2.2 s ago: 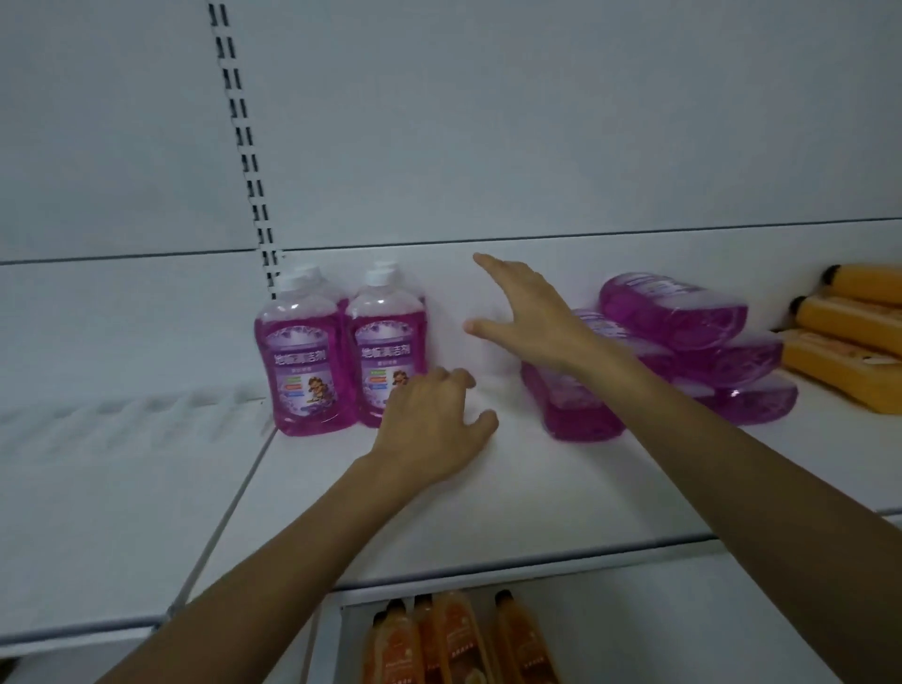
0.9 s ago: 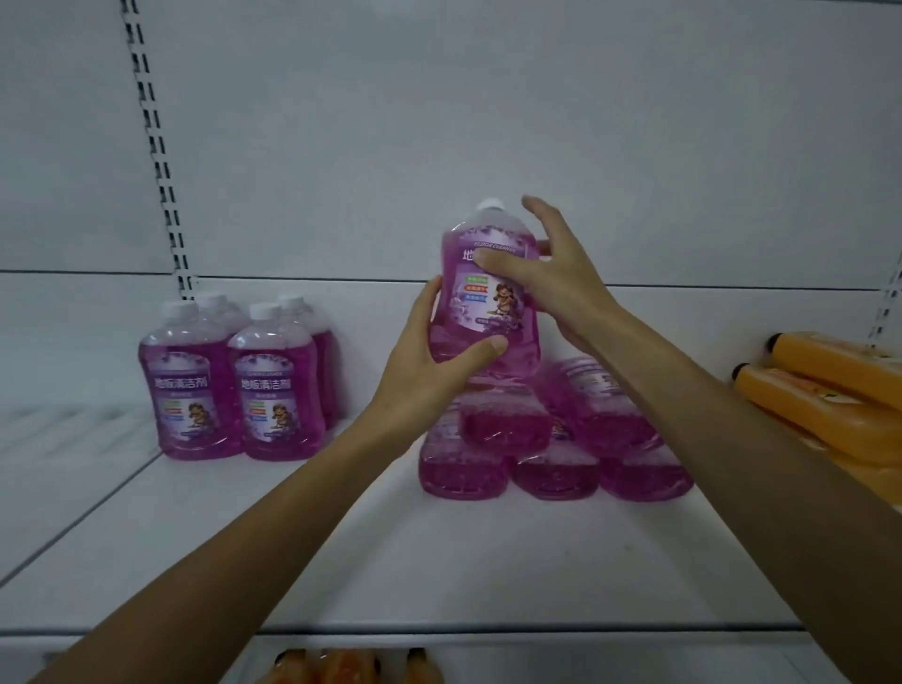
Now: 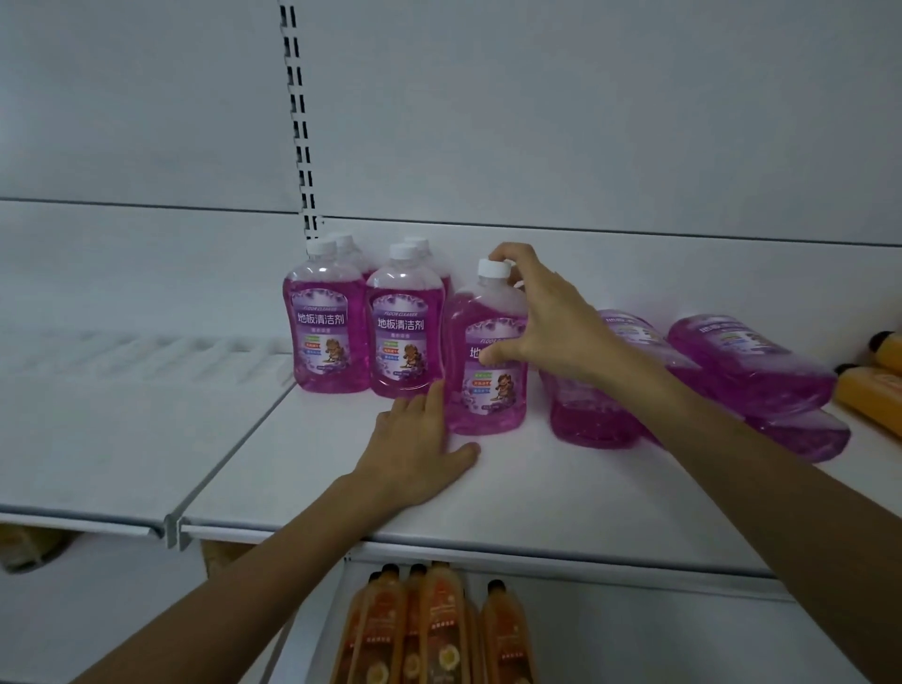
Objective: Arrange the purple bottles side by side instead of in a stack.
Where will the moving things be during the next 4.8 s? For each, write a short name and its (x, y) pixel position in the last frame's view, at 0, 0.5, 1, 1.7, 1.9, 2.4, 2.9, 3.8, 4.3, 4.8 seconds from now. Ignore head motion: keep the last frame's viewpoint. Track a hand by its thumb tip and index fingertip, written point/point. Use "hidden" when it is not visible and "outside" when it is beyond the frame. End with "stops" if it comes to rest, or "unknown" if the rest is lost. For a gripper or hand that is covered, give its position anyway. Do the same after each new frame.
purple floor cleaner bottle: (486, 353) (481, 317) (508, 278) stops
purple floor cleaner bottle: (645, 350) (645, 350) (645, 350) (641, 358) (639, 359) (614, 295) (519, 343) (486, 331) stops
left hand: (481, 443)/(453, 382) (477, 438)/(453, 414) (484, 432)/(449, 428) (684, 356)/(619, 393) (678, 370)/(617, 386) (633, 354)/(598, 282) (526, 417)/(473, 313) (483, 430)/(458, 415) (490, 421)/(474, 398) (593, 377)/(552, 374)
right hand: (474, 358)/(488, 261) (473, 318)/(484, 244) (471, 276)/(515, 207) (604, 302)/(630, 311) (595, 310)/(614, 336) (583, 235)/(606, 248) (503, 339)/(527, 218) (472, 339)/(485, 247) (483, 313)/(516, 233) (556, 345)/(571, 342)

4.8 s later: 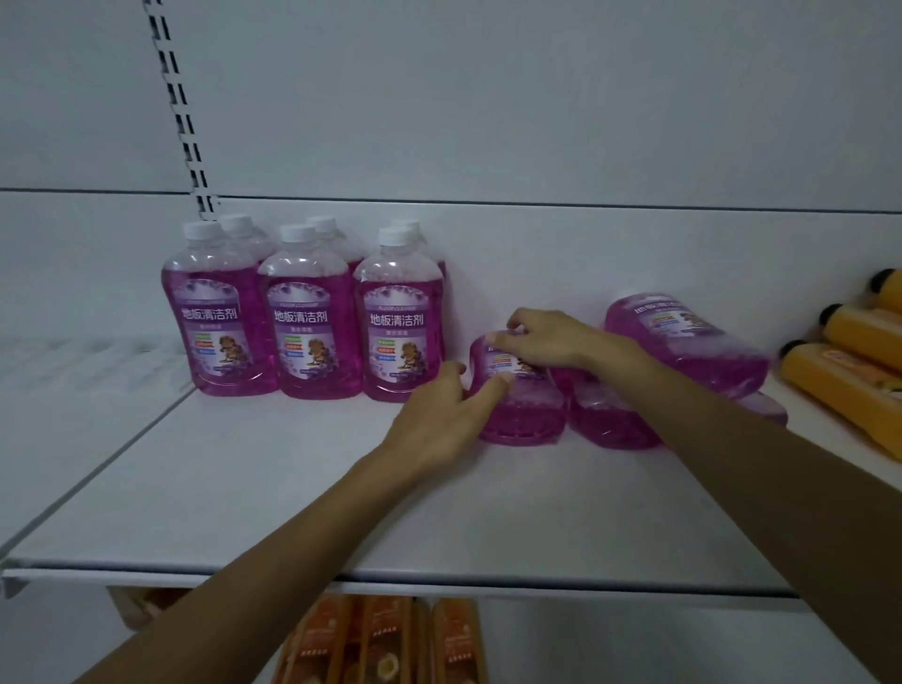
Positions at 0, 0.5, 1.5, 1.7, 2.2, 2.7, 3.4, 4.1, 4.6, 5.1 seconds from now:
purple floor cleaner bottle: (517, 391) (518, 391) (503, 338) (499, 320) (482, 302) (486, 273) stops
purple floor cleaner bottle: (686, 346) (686, 346) (686, 346) (686, 346) (686, 346) (686, 346) (707, 347) (529, 369) (512, 339) (489, 324)
left hand: (510, 369)/(476, 365) (530, 374)/(508, 370) (486, 443)/(460, 402) (479, 443)/(456, 414) (478, 442)/(456, 417) (547, 383)/(513, 370) (719, 341)/(679, 380) (538, 429)/(509, 348) (502, 445)/(468, 420) (500, 447)/(466, 423)
right hand: (484, 332)/(507, 328) (482, 332)/(504, 331) (488, 369)/(496, 238) (487, 339)/(494, 230) (470, 320)/(479, 217) (510, 296)/(534, 173) (623, 303)/(639, 303) (510, 344)/(513, 229) (499, 329)/(506, 228) (478, 312)/(490, 220)

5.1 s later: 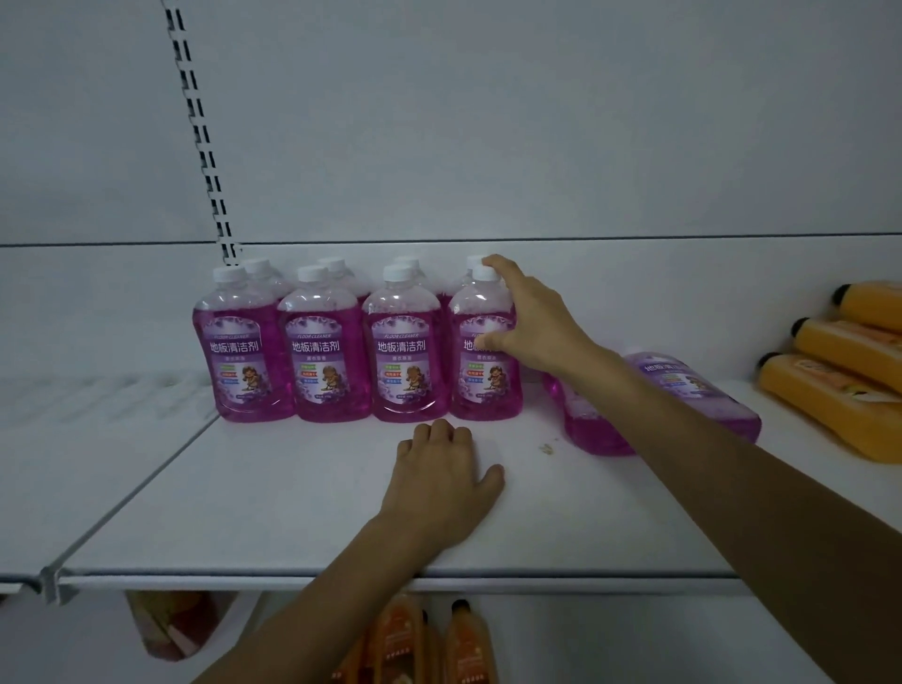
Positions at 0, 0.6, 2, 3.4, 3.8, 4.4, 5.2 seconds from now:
purple floor cleaner bottle: (589, 420) (597, 407) (583, 347) (575, 320) stops
purple floor cleaner bottle: (693, 398) (693, 398) (693, 398) (679, 406) (687, 382) (603, 366) (551, 353)
left hand: (499, 458)/(467, 439) (621, 396)/(576, 399) (610, 422)/(552, 392) (666, 412)/(629, 411) (732, 429)/(669, 387) (607, 461)/(554, 431) (616, 453)/(587, 431)
right hand: (475, 337)/(481, 256) (575, 345)/(589, 327) (570, 356)/(582, 259) (642, 356)/(650, 368) (654, 338)/(681, 295) (600, 375)/(623, 261) (640, 366)/(668, 278)

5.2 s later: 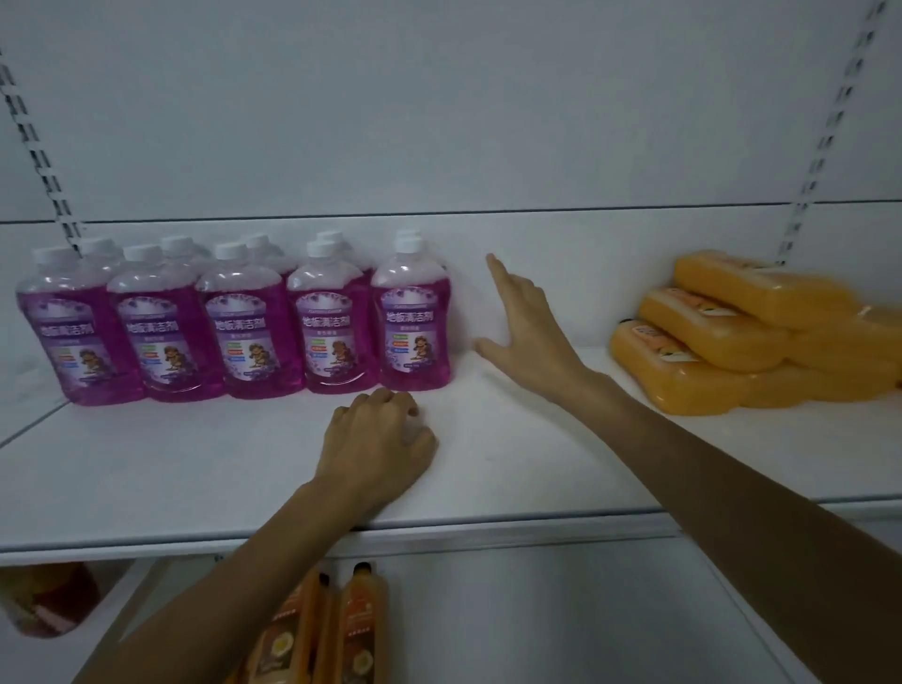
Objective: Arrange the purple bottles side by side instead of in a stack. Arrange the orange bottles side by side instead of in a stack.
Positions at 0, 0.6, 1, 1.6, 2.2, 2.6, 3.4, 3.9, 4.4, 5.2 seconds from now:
orange bottle with black cap: hidden hidden outside outside outside outside (652, 321) (620, 293) (630, 274) (630, 274)
orange bottle with black cap: (761, 290) (761, 290) (761, 290) (761, 290) (761, 290) (761, 290) (761, 290) (761, 290) (761, 290) (875, 240)
left hand: (434, 418)/(419, 399) (697, 305)/(642, 305) unknown
right hand: (467, 336)/(492, 251) (852, 226)/(851, 217) outside outside outside outside (669, 307)/(651, 228) (619, 281)/(626, 213) (739, 213)/(744, 152) (833, 176)/(829, 148)

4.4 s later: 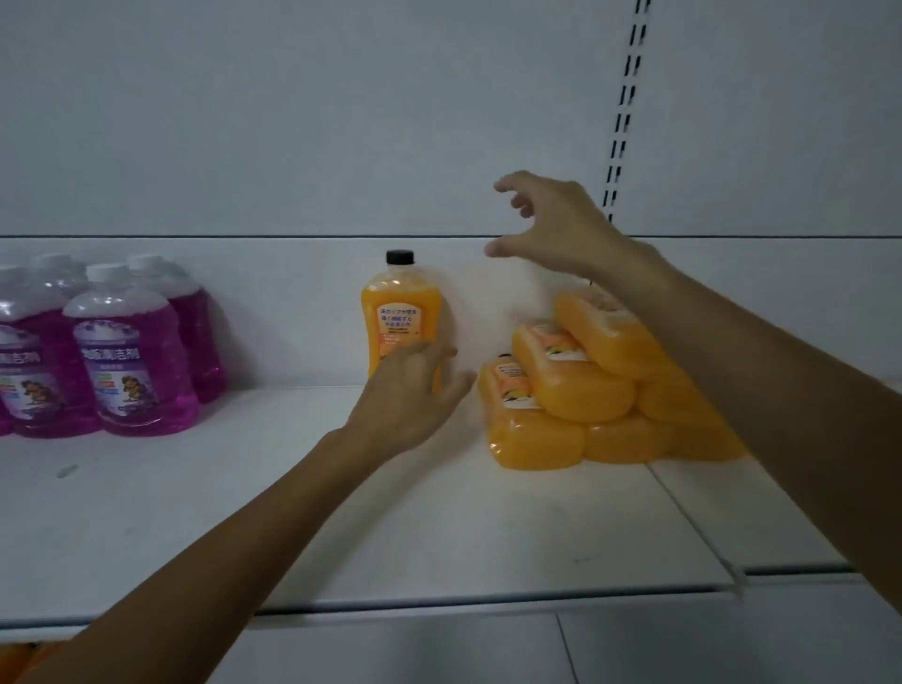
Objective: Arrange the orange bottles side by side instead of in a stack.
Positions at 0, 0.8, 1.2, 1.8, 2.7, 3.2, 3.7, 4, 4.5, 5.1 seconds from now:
orange bottle with black cap: (620, 336) (603, 283) (433, 373) (391, 350) stops
orange bottle with black cap: (571, 372) (571, 372) (571, 372) (571, 372) (573, 375) (601, 356) (668, 306) (623, 314) (536, 356) (486, 332)
left hand: (474, 368)/(459, 345) (622, 294)/(592, 277) (446, 408)/(414, 347) (394, 466)/(357, 454) (556, 435)/(512, 373) (617, 432)/(545, 364) (650, 369)/(581, 326) (575, 354)/(528, 318) (500, 446)/(475, 404) (492, 452)/(475, 435)
right hand: (480, 247)/(498, 181) (559, 211)/(578, 180) (406, 347)/(409, 248) (375, 336)/(386, 260) (524, 327)/(564, 305) (534, 316)/(558, 277) (589, 266)/(614, 194) (544, 278)/(558, 198) (498, 346)/(507, 259) (473, 319)/(483, 244)

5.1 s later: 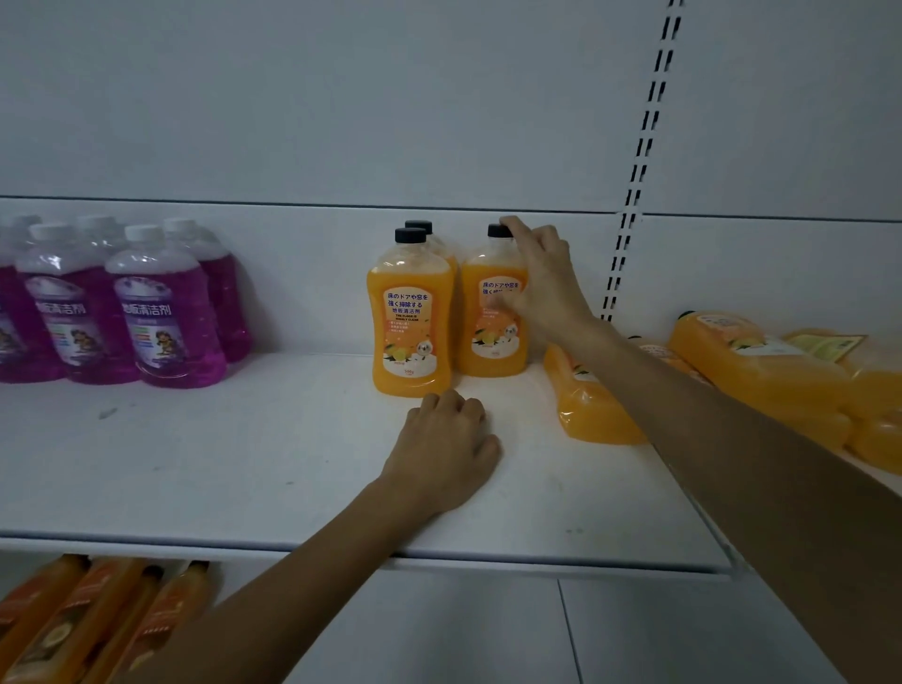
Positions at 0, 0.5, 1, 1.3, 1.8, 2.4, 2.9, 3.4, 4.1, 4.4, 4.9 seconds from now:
orange bottle with black cap: (592, 402) (592, 402) (582, 405) (585, 404) (580, 361) (524, 342) (492, 325) stops
orange bottle with black cap: (758, 365) (758, 365) (758, 365) (758, 365) (758, 365) (758, 365) (758, 365) (758, 365) (788, 356) (770, 305) (683, 358)
left hand: (496, 424)/(482, 408) (507, 426)/(500, 397) (575, 395)/(537, 440) (588, 441)/(543, 420) (585, 440)/(550, 360) (519, 433)/(477, 419) (506, 434)/(473, 427) (629, 383)/(608, 359) (784, 345)/(724, 360) (751, 330)/(671, 262) (646, 409)/(612, 310)
right hand: (488, 293)/(502, 217) (547, 321)/(571, 284) (551, 328)/(564, 328) (554, 341)/(568, 353) (565, 304)/(591, 262) (511, 339)/(515, 235) (477, 318)/(490, 225) (637, 271)/(649, 220) (702, 292)/(694, 292) (701, 233)/(725, 198) (622, 346)/(638, 235)

